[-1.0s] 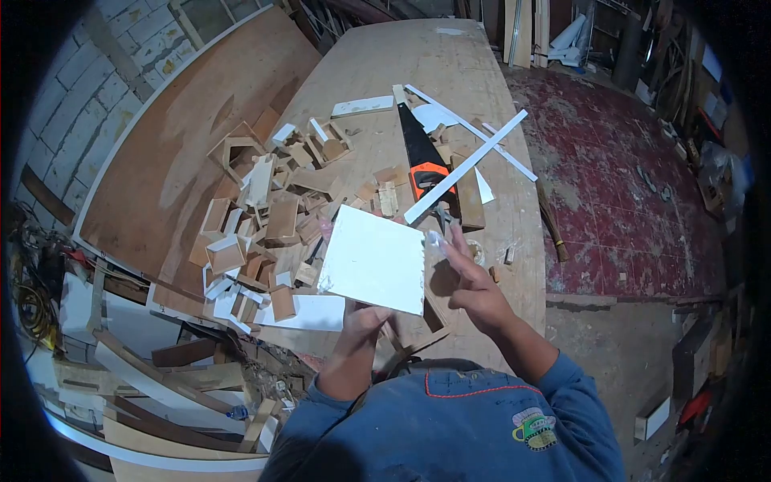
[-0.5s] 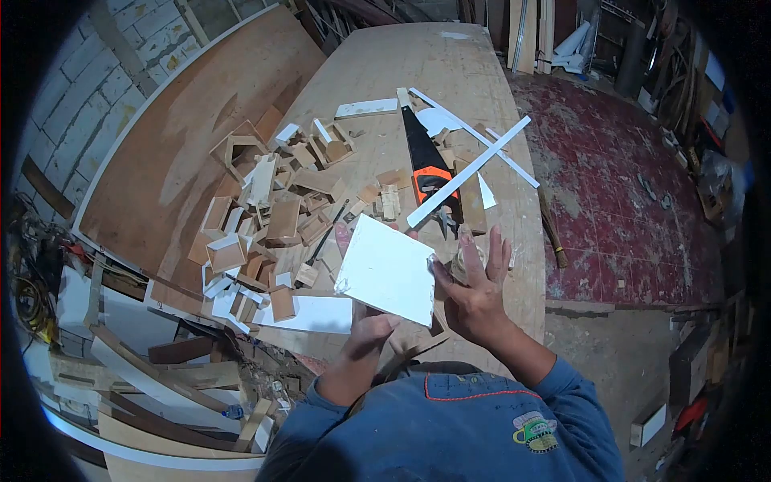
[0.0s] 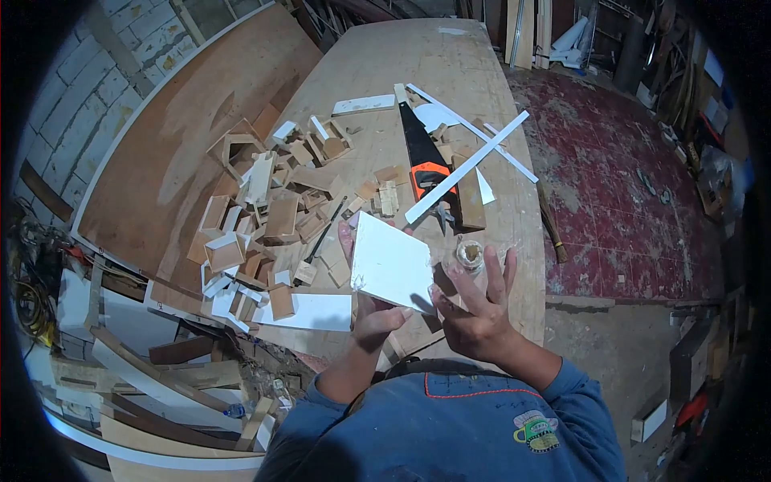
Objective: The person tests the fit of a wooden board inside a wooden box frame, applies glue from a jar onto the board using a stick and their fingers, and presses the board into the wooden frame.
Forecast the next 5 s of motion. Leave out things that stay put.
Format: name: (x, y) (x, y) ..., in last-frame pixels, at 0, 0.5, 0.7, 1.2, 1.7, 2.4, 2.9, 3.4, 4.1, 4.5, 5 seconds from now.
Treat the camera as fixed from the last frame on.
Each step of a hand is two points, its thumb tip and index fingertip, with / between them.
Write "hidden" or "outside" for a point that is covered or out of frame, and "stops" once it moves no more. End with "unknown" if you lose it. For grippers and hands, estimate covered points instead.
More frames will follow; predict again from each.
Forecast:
square wooden board with one white face: (392, 263) (381, 258) (374, 259) (373, 259) (369, 252) (388, 261) (392, 276) (385, 258) (389, 299) (404, 324) (406, 322)
left hand: (403, 310)/(376, 228) (403, 303)/(382, 249) (399, 304)/(375, 250) (404, 290)/(357, 237) (398, 276)/(329, 233) (389, 311)/(362, 226) (389, 324)/(373, 233) (406, 295)/(348, 233) (395, 321)/(341, 275) (376, 334)/(355, 301) (391, 343)/(368, 320)
right hand: (452, 306)/(437, 295) (455, 339)/(430, 288) (453, 336)/(432, 296) (454, 312)/(426, 281) (435, 322)/(414, 306) (436, 323)/(393, 292) (434, 321)/(392, 286) (433, 318)/(408, 286) (424, 316)/(429, 282) (440, 328)/(456, 294) (439, 316)/(444, 289)

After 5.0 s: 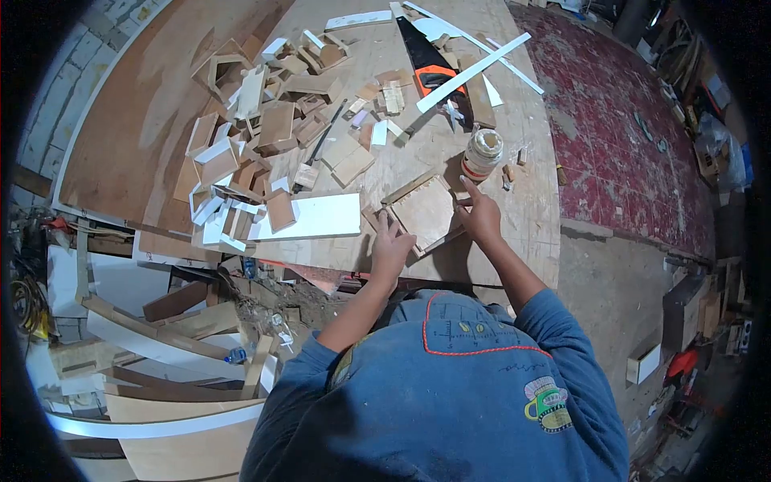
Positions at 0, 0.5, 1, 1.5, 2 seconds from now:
left hand: (412, 236)/(381, 214) (412, 235)/(386, 213) (430, 243)/(405, 199) (429, 241)/(406, 198) (405, 213)/(371, 193)
right hand: (459, 207)/(464, 178) (460, 208)/(459, 173) (459, 209)/(468, 173) (458, 207)/(463, 178) (438, 190)/(452, 169)

